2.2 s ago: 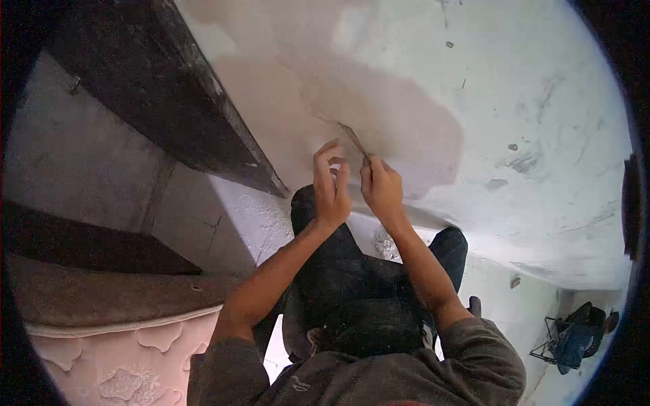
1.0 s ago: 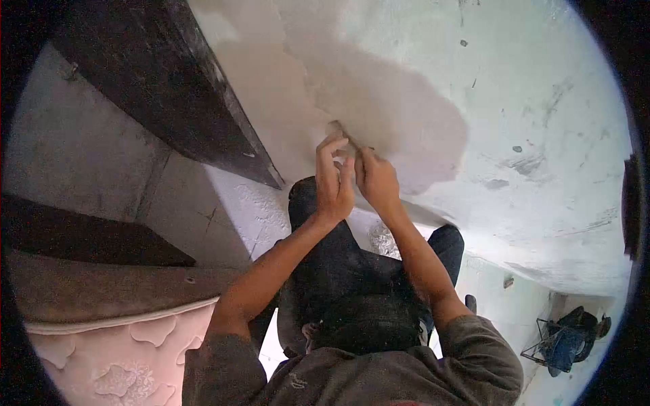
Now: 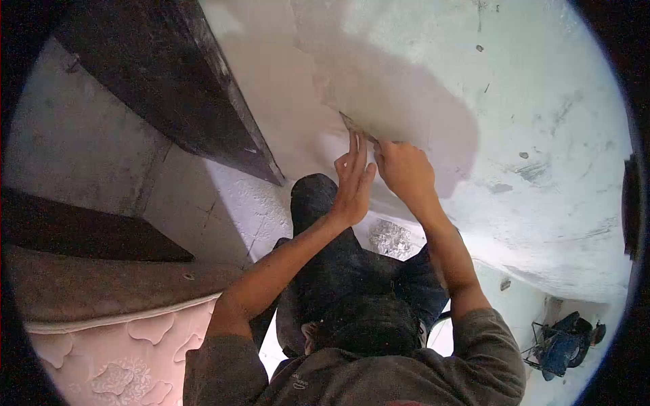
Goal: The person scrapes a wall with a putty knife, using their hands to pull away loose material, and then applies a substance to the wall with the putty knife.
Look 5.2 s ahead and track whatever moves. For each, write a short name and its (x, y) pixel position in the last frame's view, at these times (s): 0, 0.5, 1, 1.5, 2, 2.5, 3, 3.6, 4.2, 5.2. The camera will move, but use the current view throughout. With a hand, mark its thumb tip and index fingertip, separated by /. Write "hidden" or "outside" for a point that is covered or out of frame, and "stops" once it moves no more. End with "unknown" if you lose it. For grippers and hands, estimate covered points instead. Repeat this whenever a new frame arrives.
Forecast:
putty knife with wooden handle: (366, 134) (366, 129) (367, 134) (363, 133) (363, 134) (362, 136) (352, 135) (357, 133) stops
left hand: (370, 166)/(360, 134) (368, 164)/(360, 132) (365, 164)/(366, 138) (365, 161)/(366, 135) (363, 163)/(366, 139) (362, 162)/(364, 136) (346, 156)/(349, 131) (354, 158)/(354, 133) (358, 158)/(352, 131) (351, 154)/(347, 127)
right hand: (380, 150)/(385, 149) (381, 143)/(389, 144) (382, 152)/(388, 151) (377, 152)/(382, 147) (379, 154)/(382, 154) (372, 155)/(378, 151) (364, 153)/(368, 151) (370, 154)/(375, 154) (368, 155)/(371, 151) (363, 149)/(369, 149)

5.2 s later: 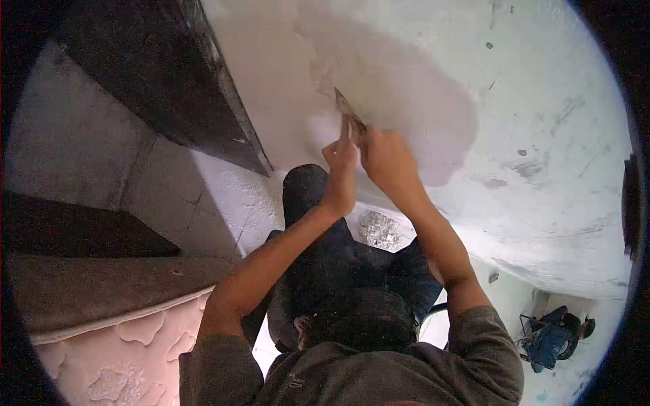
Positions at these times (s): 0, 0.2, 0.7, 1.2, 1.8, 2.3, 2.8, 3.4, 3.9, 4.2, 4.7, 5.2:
putty knife with wooden handle: (355, 119) (357, 119) (351, 117) (358, 118) (360, 119) (350, 118) (347, 118) (350, 120) (350, 117) (341, 121) (370, 125) (397, 192)
left hand: (350, 144)/(345, 116) (348, 145)/(347, 120) (350, 149)/(348, 125) (353, 146)/(355, 120) (359, 158)/(358, 122) (354, 160)/(352, 123) (348, 156)/(348, 123) (353, 166)/(354, 129) (353, 164)/(350, 125) (355, 170)/(353, 132) (320, 139)/(320, 134) (378, 172)/(372, 180)
right hand: (362, 139)/(367, 140) (368, 142)/(372, 143) (365, 142)/(369, 137) (366, 141)/(370, 141) (366, 144)/(370, 143) (361, 144)/(365, 143) (357, 145)/(363, 143) (356, 137)/(357, 140) (352, 139)/(357, 142) (353, 141)/(358, 143) (369, 138)/(377, 146) (394, 206)/(393, 211)

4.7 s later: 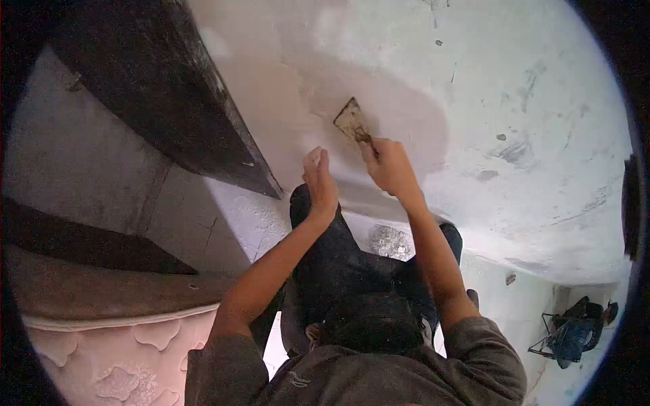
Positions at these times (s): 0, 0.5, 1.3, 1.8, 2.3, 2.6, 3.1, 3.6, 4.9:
putty knife with wooden handle: (362, 135) (393, 193) (396, 199) (393, 200) (394, 189) (399, 185) (402, 183) (406, 185) (400, 185)
left hand: (321, 152)/(321, 149) (374, 176)/(370, 185) (373, 177)/(372, 190) (382, 190)/(378, 202) (388, 178)/(388, 191) (397, 175)/(395, 188) (397, 181)/(399, 189) (398, 186)/(402, 196) (404, 186)/(399, 190)
right hand: (362, 146)/(370, 153) (392, 206)/(392, 211) (407, 221)/(410, 201) (403, 213)/(405, 203) (400, 199)/(403, 191) (403, 195)/(407, 186) (400, 190)/(406, 186) (405, 192)/(411, 190) (401, 185)/(408, 186)

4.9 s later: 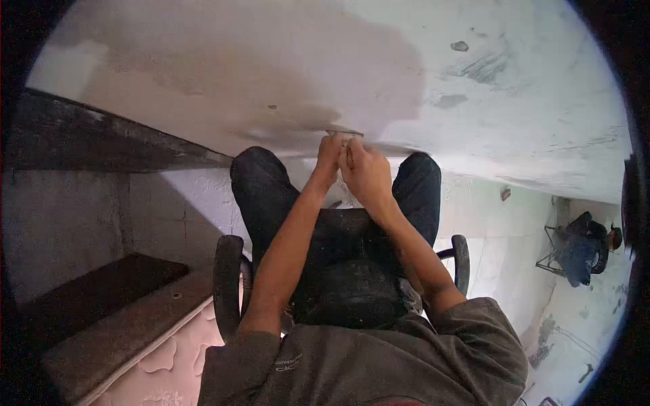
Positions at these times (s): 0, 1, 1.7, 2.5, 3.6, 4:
putty knife with wooden handle: (346, 146) (360, 171) (364, 147) (350, 143) (347, 137) (347, 133)
left hand: (354, 142)/(350, 145) (350, 153)/(353, 160) (368, 153)/(361, 149) (353, 153)/(344, 162) (347, 141)/(343, 142) (340, 128)/(340, 131)
right hand: (343, 152)/(352, 151) (362, 187)/(368, 176) (366, 156)/(371, 152) (357, 149)/(364, 150) (359, 147)/(351, 138) (359, 149)/(355, 144)

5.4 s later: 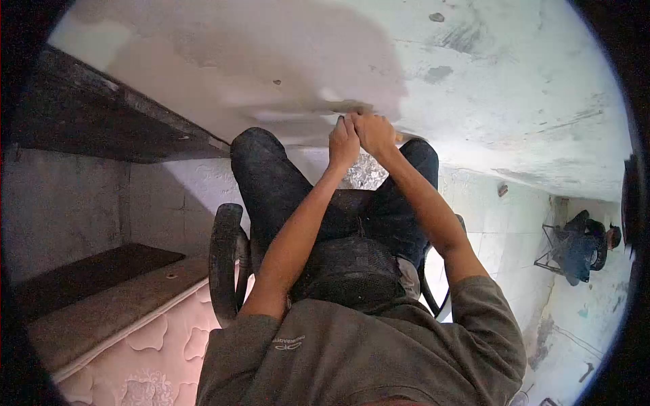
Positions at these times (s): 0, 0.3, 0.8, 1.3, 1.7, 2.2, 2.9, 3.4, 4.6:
left hand: (350, 115)/(351, 119) (351, 114)/(352, 119) (357, 115)/(355, 119) (340, 129)/(338, 126) (359, 119)/(358, 121) (356, 120)/(353, 123) (346, 115)/(344, 117) (345, 117)/(342, 116) (353, 115)/(351, 121)
right hand: (350, 120)/(357, 121) (352, 122)/(352, 120) (355, 122)/(359, 122) (341, 131)/(344, 129) (357, 128)/(359, 124) (354, 125)/(357, 123) (345, 119)/(347, 116) (346, 120)/(348, 120) (354, 125)/(356, 120)

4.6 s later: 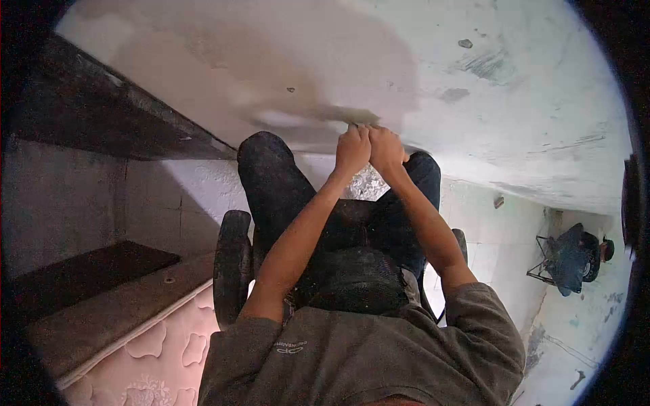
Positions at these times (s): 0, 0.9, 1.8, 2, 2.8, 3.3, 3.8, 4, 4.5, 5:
putty knife with wooden handle: (365, 128) (358, 134) (365, 135) (362, 134) (361, 133) (358, 130) (357, 129) (351, 132) (344, 120) (325, 121)
left hand: (364, 126)/(361, 132) (358, 131)/(351, 137) (365, 131)/(360, 137) (363, 132)/(357, 138) (365, 132)/(357, 136) (358, 130)/(351, 134) (357, 129)/(352, 132) (349, 139)/(344, 137) (336, 129)/(336, 145) (318, 118)/(319, 116)
right hand: (364, 136)/(365, 131) (358, 144)/(360, 137) (361, 140)/(364, 136) (358, 140)/(361, 137) (360, 141)/(362, 134) (357, 136)/(357, 130) (352, 136)/(353, 132) (353, 143)/(356, 141) (347, 125)/(345, 119) (327, 123)/(328, 116)

